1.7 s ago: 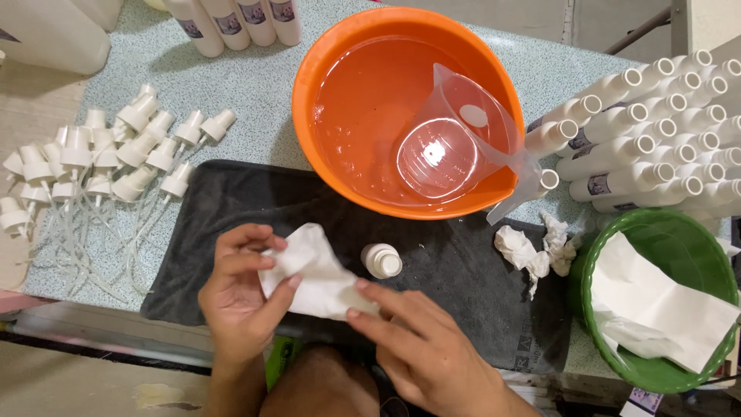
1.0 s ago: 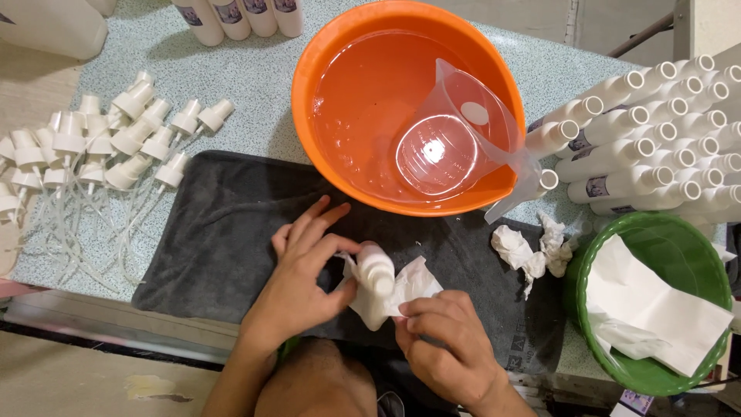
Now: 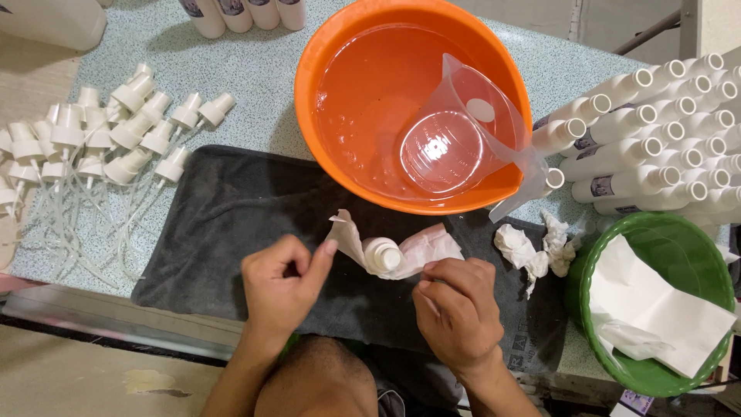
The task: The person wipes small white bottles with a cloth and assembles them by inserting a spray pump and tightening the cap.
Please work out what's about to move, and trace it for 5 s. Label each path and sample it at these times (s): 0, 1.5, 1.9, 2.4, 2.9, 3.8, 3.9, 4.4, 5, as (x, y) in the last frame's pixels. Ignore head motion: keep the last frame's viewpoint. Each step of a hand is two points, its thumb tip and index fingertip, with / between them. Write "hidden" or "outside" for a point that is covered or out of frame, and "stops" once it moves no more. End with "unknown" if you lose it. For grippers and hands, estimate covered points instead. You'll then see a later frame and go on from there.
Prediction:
white spray bottle with clear cap: (381, 255) (496, 256) (490, 226) (483, 264) (493, 300) (358, 264) (356, 272) (356, 271) (343, 254)
white paper tissue: (391, 253) (508, 322) (492, 296) (498, 331) (503, 356) (380, 292) (375, 309) (378, 308) (351, 278)
left hand: (330, 243)/(300, 279) (510, 300)/(526, 259) (482, 278)/(492, 260) (488, 304)/(459, 287) (507, 338)/(501, 285) (363, 265)/(361, 265) (367, 286)/(355, 282) (369, 280)/(363, 276) (331, 240)/(339, 253)
right hand: (427, 273)/(428, 287) (545, 250)/(485, 205) (500, 226)/(516, 188) (480, 279)/(485, 237) (584, 315)/(493, 259) (386, 288)/(421, 249) (395, 305)/(409, 248) (398, 310)/(399, 252) (377, 293)/(415, 240)

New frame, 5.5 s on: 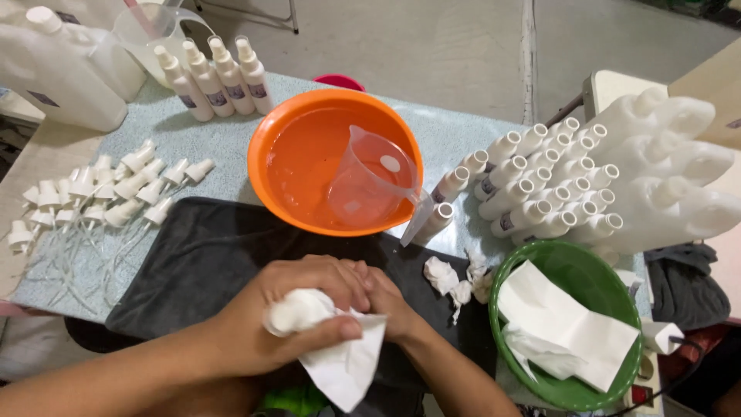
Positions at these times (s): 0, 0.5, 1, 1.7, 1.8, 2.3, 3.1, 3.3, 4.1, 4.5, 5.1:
white spray bottle with clear cap: (318, 310) (371, 308) (368, 292) (329, 303) (317, 302) (344, 309) (361, 330) (370, 340) (358, 331) (357, 340) (349, 336)
white paper tissue: (338, 347) (377, 353) (388, 306) (329, 314) (316, 317) (351, 314) (371, 353) (381, 364) (366, 354) (382, 375) (378, 374)
left hand: (360, 330)/(352, 320) (414, 342)/(390, 331) (397, 280)/(388, 283) (311, 292)/(324, 301) (304, 287)/(314, 297) (340, 279)/(342, 298) (390, 329)/(382, 339) (388, 324)/(388, 341) (380, 323)/(372, 328) (396, 346)/(383, 336) (383, 345)/(374, 332)
right hand: (371, 281)/(340, 272) (409, 266)/(384, 268) (411, 262)/(402, 270) (388, 311)/(372, 292) (366, 288)/(363, 292) (401, 338)/(387, 311) (389, 315)/(374, 298) (420, 340)/(395, 355) (392, 340)/(377, 346) (385, 346)/(365, 349) (404, 345)/(366, 347)

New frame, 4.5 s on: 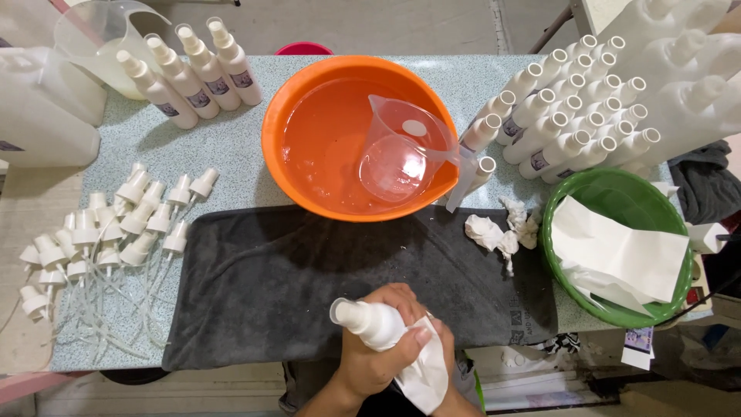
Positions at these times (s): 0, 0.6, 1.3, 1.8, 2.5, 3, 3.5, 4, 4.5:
white spray bottle with clear cap: (384, 329) (375, 328) (433, 396) (442, 371) (458, 396) (439, 372) (432, 365) (436, 365) (443, 351)
white paper tissue: (423, 365) (418, 365) (417, 378) (416, 385) (422, 409) (409, 391) (414, 396) (419, 402) (424, 408)
right hand: (412, 325)/(391, 331) (431, 320)/(393, 330) outside/(385, 406) (453, 384)/(435, 373) (489, 414)/(461, 401) (467, 367)/(443, 361) (443, 361)/(428, 353) (446, 361)/(434, 353) (466, 326)/(450, 323)

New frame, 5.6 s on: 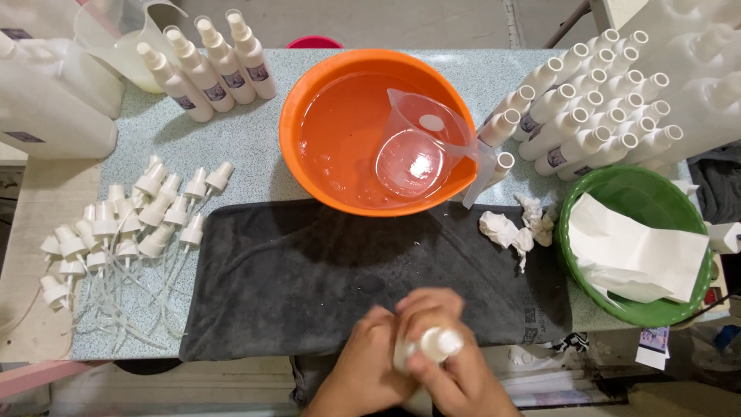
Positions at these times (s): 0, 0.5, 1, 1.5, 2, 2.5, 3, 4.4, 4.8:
white spray bottle with clear cap: (419, 347) (434, 334) (436, 368) (420, 401) (420, 354) (426, 376) (426, 366) (438, 322) (441, 346)
white paper tissue: (417, 400) (422, 374) (407, 384) hidden hidden hidden hidden (389, 315) (395, 329)
left hand: (420, 360)/(414, 337) (431, 361)/(417, 341) (430, 400)/(426, 385) (429, 392)/(428, 378) (419, 360)/(412, 350) (426, 402)/(423, 383) (428, 358)/(407, 354) (339, 316)/(365, 257) (362, 296)/(414, 277)
right hand: (415, 360)/(410, 345) (453, 318)/(435, 316) (456, 370)/(434, 357) (428, 403)/(399, 412) (417, 355)/(414, 343) (443, 386)/(427, 368) (428, 380)/(421, 357) (468, 333)/(454, 313) (466, 376)/(455, 349)

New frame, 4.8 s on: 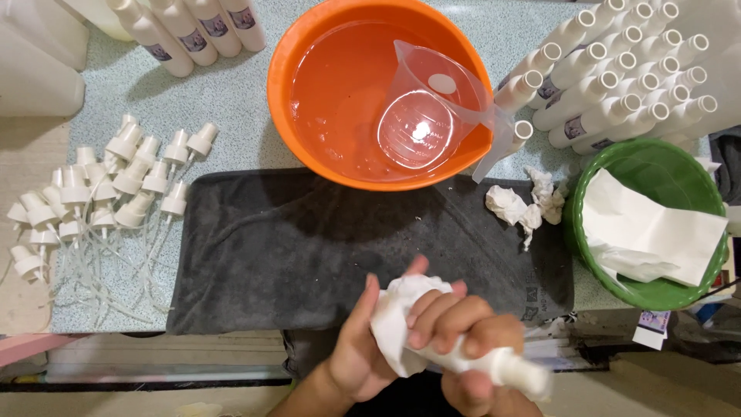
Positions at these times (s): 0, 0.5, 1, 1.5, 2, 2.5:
white spray bottle with clear cap: (457, 350) (466, 344) (444, 295) (424, 328) (405, 294) (415, 269)
white paper tissue: (401, 319) (400, 320) (345, 292) (411, 266) (431, 282) (402, 309)
left hand: (365, 284)/(421, 263) (354, 311)/(390, 255) (302, 306)/(323, 260) (391, 275)/(398, 277) (407, 313)/(423, 274) (374, 361)/(398, 255)
right hand: (488, 388)/(472, 352) (501, 369)/(481, 336) (502, 272)/(466, 261) (446, 339)/(424, 302) (436, 292)/(411, 265) (410, 327)/(434, 263)

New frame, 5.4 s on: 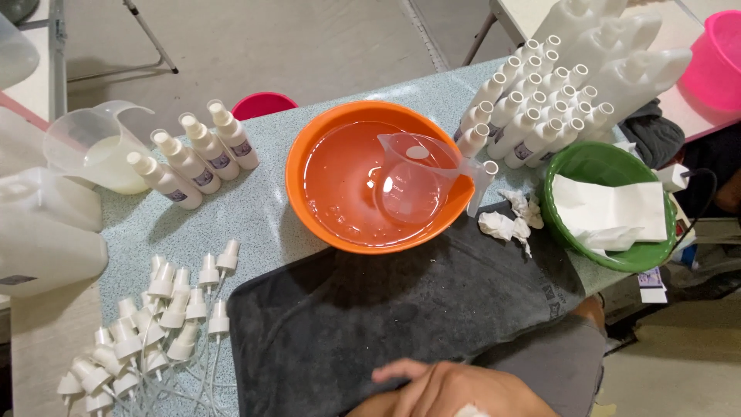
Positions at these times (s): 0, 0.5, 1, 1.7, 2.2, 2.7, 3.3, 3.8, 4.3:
white spray bottle with clear cap: hidden (494, 398) (435, 341) (404, 319) (448, 380) (411, 334) (385, 316) (388, 328) (407, 353)
white paper tissue: (469, 412) (488, 394) (427, 343) (400, 307) (431, 382) (406, 336) (384, 311) (404, 316) (406, 333)
right hand: outside outside/(462, 415) (402, 390)/(405, 383) (372, 341)/(387, 340) (434, 411)/(432, 402) (368, 385)/(392, 366) (340, 335)/(362, 331) (373, 358)/(361, 344) (400, 390)/(394, 369)

